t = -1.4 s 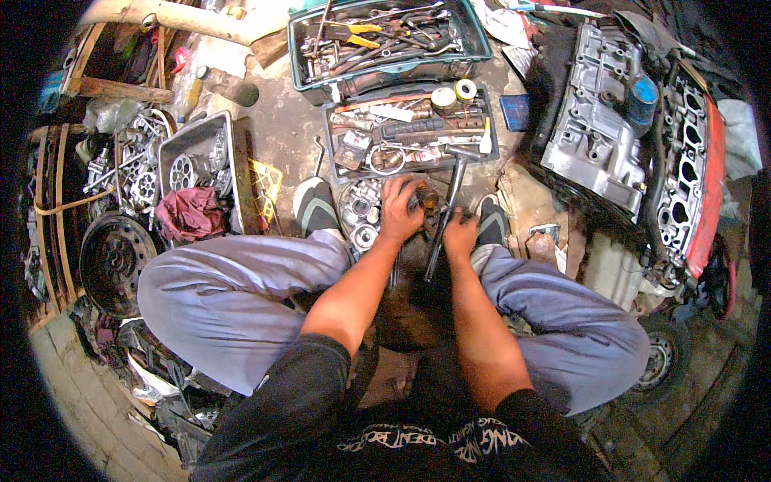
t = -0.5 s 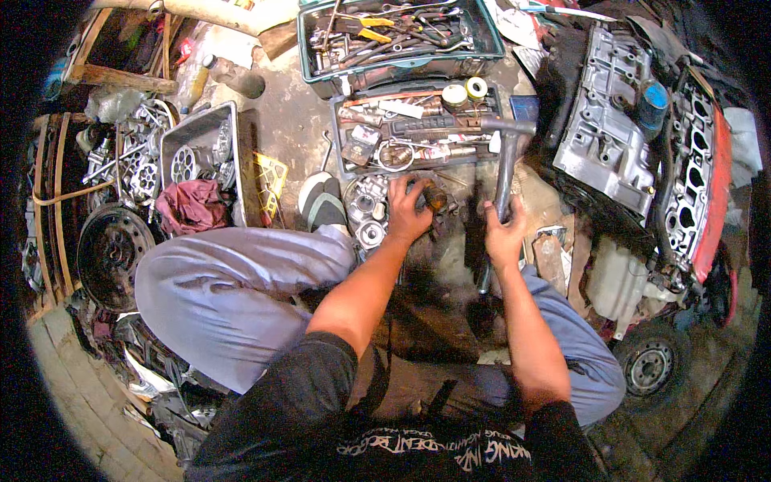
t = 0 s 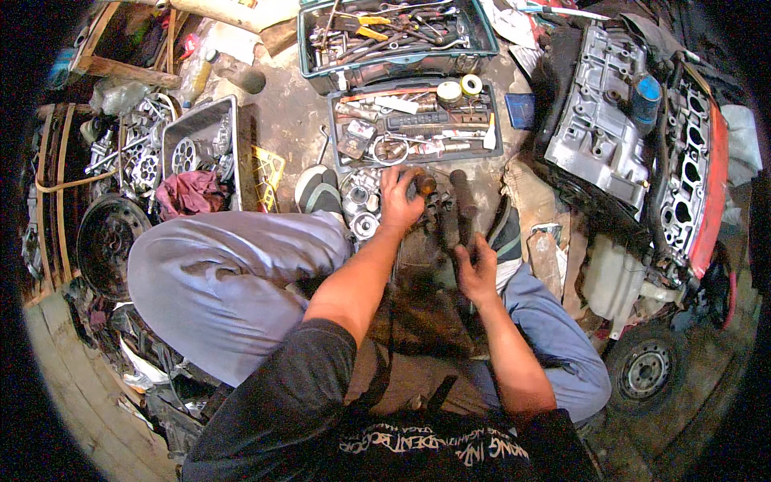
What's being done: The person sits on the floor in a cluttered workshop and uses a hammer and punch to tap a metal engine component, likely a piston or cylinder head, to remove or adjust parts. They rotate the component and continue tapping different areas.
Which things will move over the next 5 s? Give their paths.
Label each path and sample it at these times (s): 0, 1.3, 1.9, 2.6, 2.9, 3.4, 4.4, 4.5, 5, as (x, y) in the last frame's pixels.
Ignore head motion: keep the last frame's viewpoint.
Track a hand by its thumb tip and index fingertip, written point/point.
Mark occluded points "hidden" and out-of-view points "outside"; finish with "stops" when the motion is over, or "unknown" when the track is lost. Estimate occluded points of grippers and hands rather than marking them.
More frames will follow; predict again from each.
metal-handled hammer: (465, 219) (455, 229) (448, 227) (476, 218) (483, 226) (472, 228) (466, 225) (466, 225) (459, 222)
screwdriver with amber and black handle: (425, 186) (425, 186) (435, 178) (448, 168) stops
left hand: (417, 194)/(418, 171) (418, 191)/(418, 169) (416, 192)/(415, 170) (426, 188)/(412, 173) (439, 210)/(420, 191) (443, 224)/(421, 198) (437, 240)/(425, 200) stops
right hand: (456, 248)/(465, 234) (447, 258)/(452, 243) (448, 249)/(455, 238) (465, 242)/(468, 235) (483, 221)/(476, 235) (469, 219)/(466, 228) (465, 227)/(472, 228) (465, 229)/(471, 228) (468, 204)/(473, 195)

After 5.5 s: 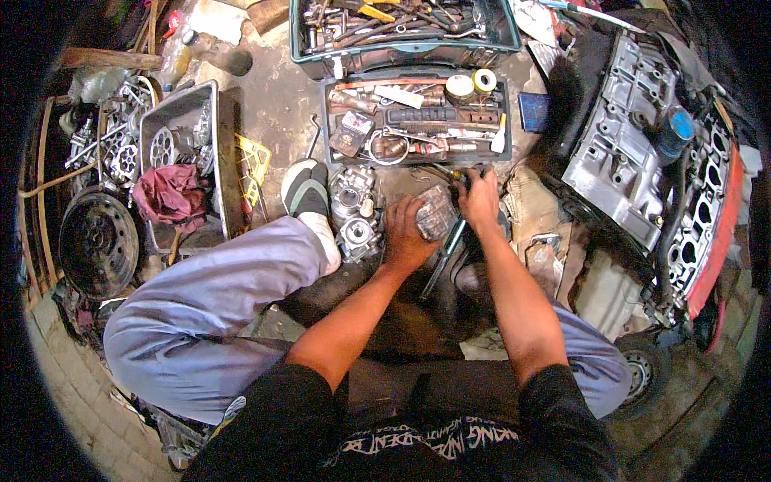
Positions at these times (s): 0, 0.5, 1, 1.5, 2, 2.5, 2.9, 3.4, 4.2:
screwdriver with amber and black handle: (454, 176) (636, 222) hidden hidden hidden hidden hidden hidden hidden
aluminium compressor cylinder block with shaft: (435, 213) (451, 195) hidden (161, 30) (158, 14) (65, 247) (116, 194) (134, 257) (146, 399)
left hand: (437, 236)/(420, 198) (434, 189)/(416, 160) unknown
right hand: (462, 186)/(469, 171) (610, 185)/(587, 174) unknown

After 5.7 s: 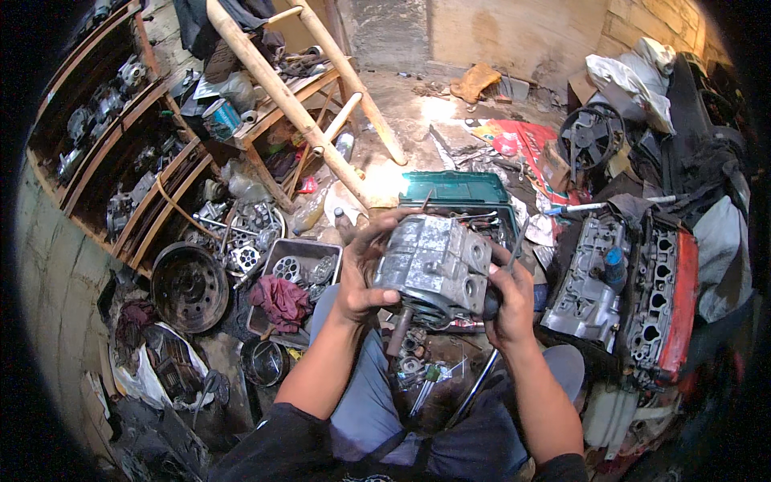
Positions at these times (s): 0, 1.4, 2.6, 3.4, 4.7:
screwdriver with amber and black handle: (513, 255) (515, 247) (532, 247) (551, 240) (475, 272)
aluminium compressor cylinder block with shaft: (434, 268) (441, 281) (459, 289) (479, 296) (430, 231)
left hand: (395, 303)/(393, 222) (454, 329)/(404, 258) (428, 274)/(403, 223) (469, 271)/(481, 274) (407, 228)/(438, 221)
right hand: (490, 268)/(479, 245) (491, 254)/(484, 235) (497, 248)/(486, 246) (532, 231)/(527, 236) (471, 277)/(476, 242)

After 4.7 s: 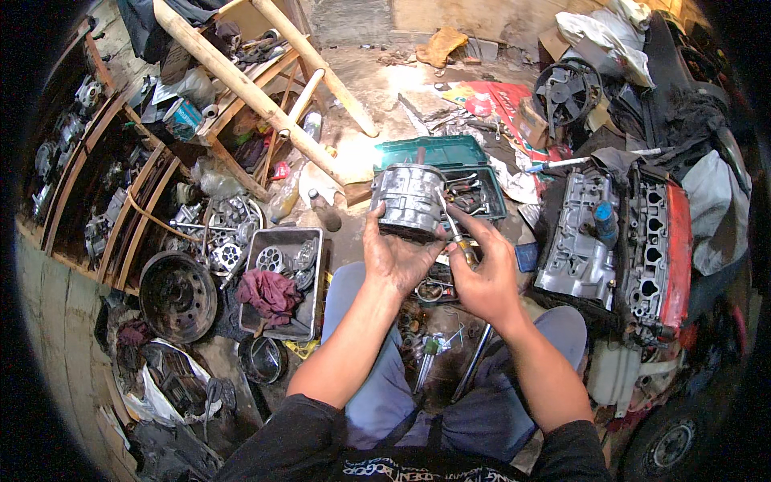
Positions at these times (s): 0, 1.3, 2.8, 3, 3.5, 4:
screwdriver with amber and black handle: (460, 241) (464, 236) (445, 238) (440, 237) (395, 236) (428, 277)
aluminium compressor cylinder block with shaft: (407, 201) (430, 211) (428, 215) (421, 214) (374, 209) (346, 299)
left hand: (382, 201)/(415, 190) (409, 213)/(441, 204) (417, 214)/(436, 212) (415, 213)/(433, 212) (366, 214)/(395, 206) (323, 309)/(367, 285)
right hand: (457, 247)/(457, 209) (477, 228)/(471, 215) (469, 208)/(468, 202) (461, 203)/(458, 196) (381, 276)/(397, 209) (409, 305)/(415, 272)

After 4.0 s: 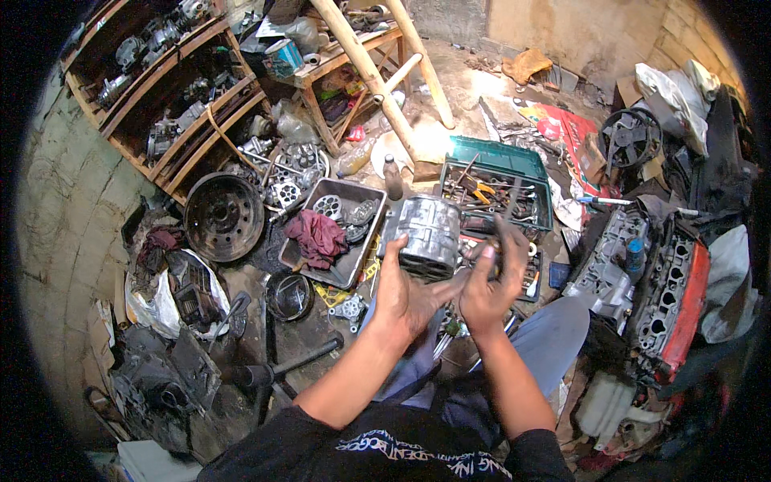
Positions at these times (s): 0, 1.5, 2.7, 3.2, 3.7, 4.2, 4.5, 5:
screwdriver with amber and black handle: (501, 229) (450, 268) (442, 260) (431, 276) (440, 280) (452, 272) (463, 273) (468, 278)
aluminium compressor cylinder block with shaft: (424, 235) (414, 234) (418, 226) (406, 226) (411, 226) (417, 226) (442, 231) (454, 233)
left hand: (406, 235)/(441, 232) (425, 248)/(417, 235) (427, 273)/(450, 240) (419, 281)/(442, 256) (430, 273)/(445, 259) (444, 272)/(462, 255) (459, 273)/(476, 264) (460, 271)/(479, 263)
right hand: (479, 249)/(493, 222) (435, 303)/(461, 274) (426, 298)/(456, 268) (426, 303)/(444, 275) (497, 270)/(491, 260) (527, 329)/(530, 332) (519, 339)/(519, 344) (514, 335)/(515, 344)

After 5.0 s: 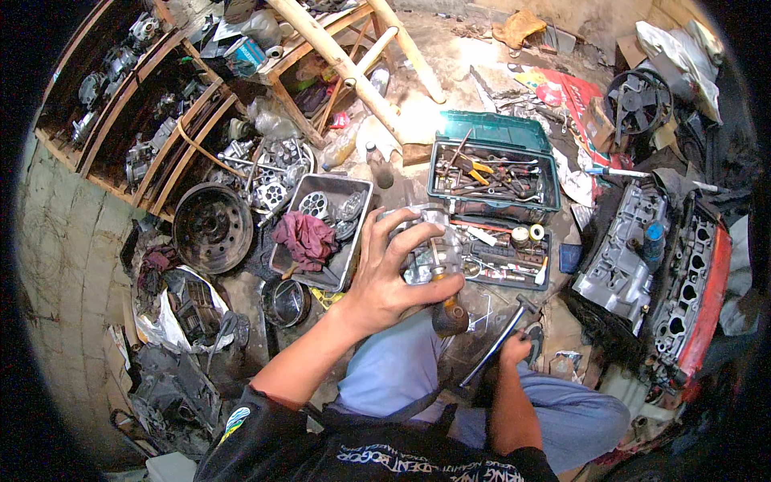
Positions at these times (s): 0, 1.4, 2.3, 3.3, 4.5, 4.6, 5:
metal-handled hammer: (498, 342) (486, 340) (330, 433) (376, 438) (304, 388) (285, 401) (342, 392)
screwdriver with amber and black handle: (447, 301) (419, 288) (419, 270) (408, 271) (363, 278) (357, 281) (378, 273)
aluminium compressor cylinder block with shaft: (428, 246) (390, 246) (391, 237) (386, 232) (337, 237) (332, 239) (356, 245)
left hand: (439, 291)/(459, 285) (409, 283)/(432, 258) (407, 273)/(424, 247) (403, 275)/(421, 249) (356, 278)/(369, 252) (355, 280)/(365, 256) (376, 279)/(382, 250)
right hand: (523, 327)/(524, 335) (515, 305)/(504, 311) (459, 349)/(468, 322) (454, 357)/(461, 349) (425, 340)/(434, 331) (414, 346)/(423, 330) (427, 355)/(437, 341)

